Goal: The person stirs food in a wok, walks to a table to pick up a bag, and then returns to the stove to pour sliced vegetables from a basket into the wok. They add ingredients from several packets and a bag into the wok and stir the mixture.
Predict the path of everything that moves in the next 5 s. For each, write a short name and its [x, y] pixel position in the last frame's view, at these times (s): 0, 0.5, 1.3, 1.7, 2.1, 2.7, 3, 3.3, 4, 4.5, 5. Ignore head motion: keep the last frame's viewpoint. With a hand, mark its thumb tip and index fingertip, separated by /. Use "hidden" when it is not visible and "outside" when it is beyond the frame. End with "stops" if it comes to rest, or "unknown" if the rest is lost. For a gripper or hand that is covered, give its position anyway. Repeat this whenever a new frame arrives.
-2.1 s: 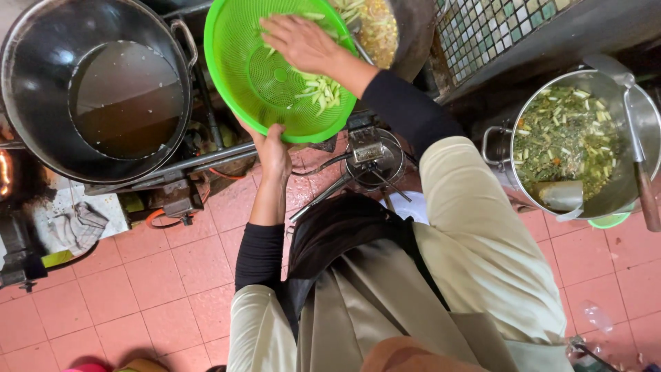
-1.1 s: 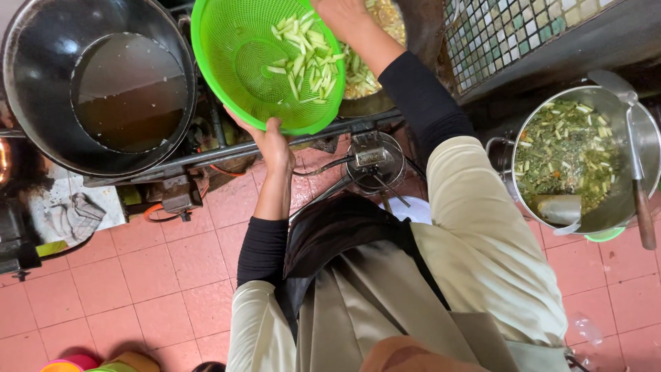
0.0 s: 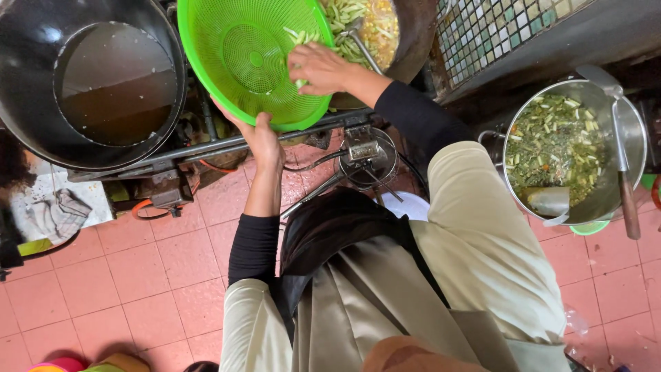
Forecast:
green plastic colander: [255, 54] [257, 49] [261, 51] [257, 50] [254, 45] [207, 62] [213, 126] [219, 145] [213, 149] stops
metal wok spatula with wooden handle: [368, 55] [368, 55] [368, 55] [368, 55] [371, 65] [374, 75] [402, 62] [427, 60] [359, 77] [427, 54] [347, 73]
sliced pale green vegetables: [304, 46] [324, 64] stops
left hand: [270, 116]/[212, 93] [271, 113]/[211, 88] [272, 111]/[212, 84] [271, 113]/[211, 87] [265, 108]/[211, 82] [237, 132]/[183, 120] [230, 198]/[200, 184] [232, 212]/[205, 199] [229, 216]/[194, 203] stops
right hand: [302, 93]/[298, 82] [316, 19]/[302, 10] [312, 59]/[308, 58] [298, 72]/[290, 50] [336, 40]/[332, 42] [407, 119]/[411, 91] [437, 96]/[448, 81] [462, 83]/[470, 69] [393, 108]/[409, 105] [454, 86]/[462, 82] [380, 97]/[393, 100]

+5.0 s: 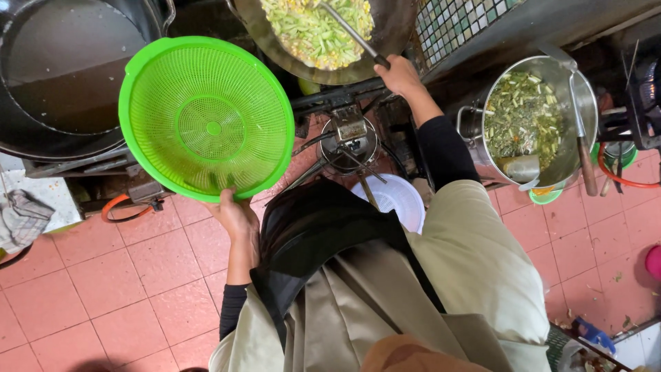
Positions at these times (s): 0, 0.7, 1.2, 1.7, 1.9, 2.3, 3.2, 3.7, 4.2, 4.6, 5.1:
metal wok spatula with wooden handle: [352, 33] [428, 14] [335, 34] [388, 22] [421, 15] [375, 56] [444, 15] [353, 68] [414, 21] [387, 51] [363, 27]
right hand: [376, 66]/[387, 69] [466, 24]/[470, 15] [363, 64]/[366, 68] [416, 56]/[417, 60] [450, 51]/[456, 40] [400, 83]/[404, 74] [474, 42]/[476, 17] [386, 96]/[385, 87] [441, 52]/[438, 28] [405, 77]/[412, 63] [395, 70]/[397, 47]

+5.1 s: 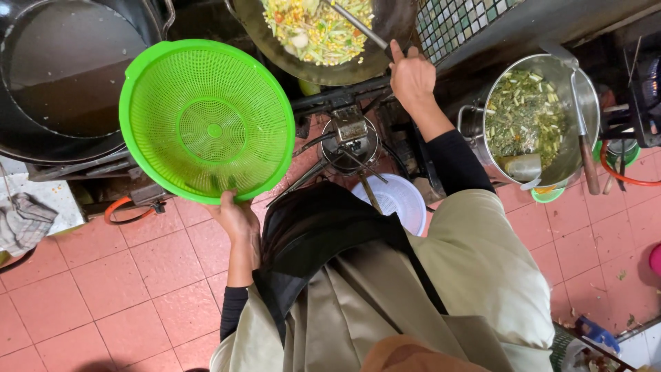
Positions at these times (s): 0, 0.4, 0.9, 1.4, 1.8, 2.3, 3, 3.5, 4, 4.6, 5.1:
green plastic colander: [209, 123] [220, 131] [198, 174] [98, 343] outside outside outside outside outside outside outside
metal wok spatula with wooden handle: [358, 25] [370, 26] [348, 35] [345, 37] [345, 37] [345, 37] [345, 37] [345, 37] [345, 37] hidden hidden
left hand: [234, 192]/[196, 181] [243, 197]/[210, 190] [221, 250]/[193, 245] outside outside outside outside outside outside outside outside
right hand: [391, 67]/[393, 44] [414, 60]/[407, 40] [391, 81]/[381, 55] [160, 264]/[138, 270] [80, 315]/[72, 315] outside outside outside outside outside outside

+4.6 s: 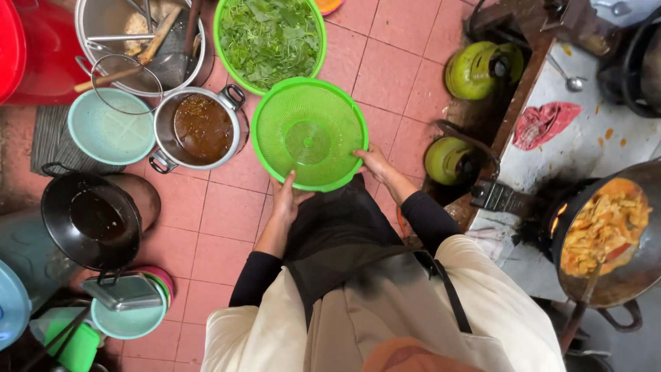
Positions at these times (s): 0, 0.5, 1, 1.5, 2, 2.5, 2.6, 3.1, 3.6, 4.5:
green plastic colander: [309, 135] [380, 4] outside outside outside hidden hidden hidden hidden hidden
left hand: [293, 172]/[271, 163] [295, 166]/[277, 166] [304, 185]/[289, 185] [306, 223]/[292, 225] [311, 303]/[309, 306] [268, 343]/[272, 344] [261, 354]/[266, 356] outside outside outside
right hand: [355, 148]/[353, 142] [402, 12]/outside [364, 56]/[365, 49] [315, 91]/[310, 85] [240, 180]/[235, 176] [146, 236]/[143, 231] [123, 268]/[123, 261] outside outside outside

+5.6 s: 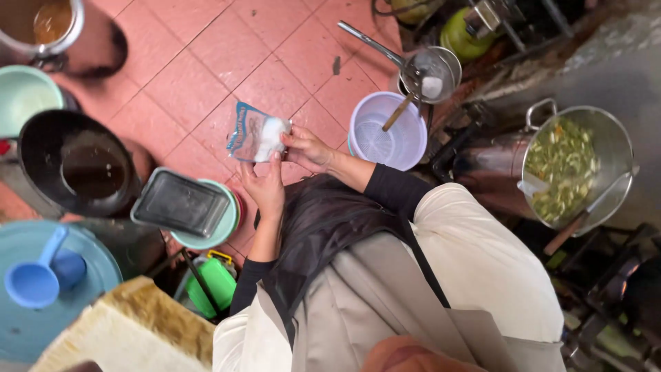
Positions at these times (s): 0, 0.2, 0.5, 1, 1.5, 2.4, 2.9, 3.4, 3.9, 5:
clear and blue bag of white seasoning: [258, 135] [302, 86] [335, 17] outside outside outside outside outside hidden [361, 244]
left hand: [271, 155]/[252, 146] [271, 89]/[268, 79] outside outside [312, 16]/[305, 19] outside/[314, 1] outside outside outside [380, 241]/[381, 245]
right hand: [284, 135]/[270, 134] [329, 83]/[316, 78] [350, 34]/[343, 26] outside outside outside outside outside outside/[578, 1] [345, 259]/[354, 259]

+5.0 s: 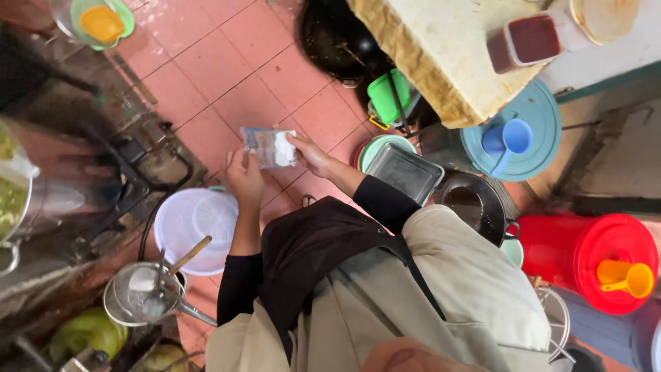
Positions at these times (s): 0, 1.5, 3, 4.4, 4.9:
left hand: [252, 153]/[250, 147] [332, 22]/outside outside outside outside
right hand: [287, 134]/[274, 130] outside [142, 359]/[142, 364] outside outside

